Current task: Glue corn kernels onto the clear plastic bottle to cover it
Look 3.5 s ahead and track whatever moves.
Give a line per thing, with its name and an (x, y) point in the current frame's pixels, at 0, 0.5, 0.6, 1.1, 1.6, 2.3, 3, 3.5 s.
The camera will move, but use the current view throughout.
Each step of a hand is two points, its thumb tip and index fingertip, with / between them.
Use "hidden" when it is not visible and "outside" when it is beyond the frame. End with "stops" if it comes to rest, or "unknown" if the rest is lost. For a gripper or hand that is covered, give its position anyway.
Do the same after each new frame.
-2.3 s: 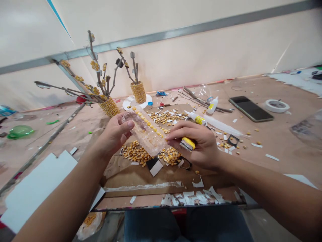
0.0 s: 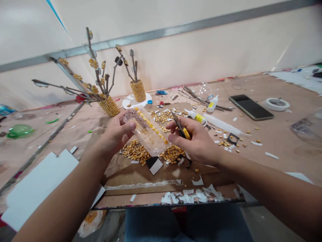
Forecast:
clear plastic bottle with corn kernels: (146, 132) (135, 120) (132, 119) (128, 121) (130, 124) (127, 119) (137, 119) (136, 124)
yellow utility knife: (183, 130) (180, 130) (179, 131) (171, 138) (171, 145) (171, 146) (176, 146) (176, 146)
white glue bottle with yellow label: (197, 118) (197, 118) (197, 118) (197, 118) (197, 118) (197, 118) (195, 116) (191, 111)
left hand: (139, 123)/(143, 114) (135, 115)/(129, 106) (135, 115)/(128, 106) (123, 106)/(128, 106) (116, 104)/(136, 107) (113, 105)/(132, 105) (131, 113)/(132, 111) (128, 113)/(138, 110)
right hand: (167, 138)/(168, 132) (167, 132)/(168, 130) (167, 132)/(168, 130) (169, 142)/(167, 137) (166, 148)/(166, 144) (168, 137)/(168, 134) (191, 119)/(195, 113) (180, 108)/(187, 112)

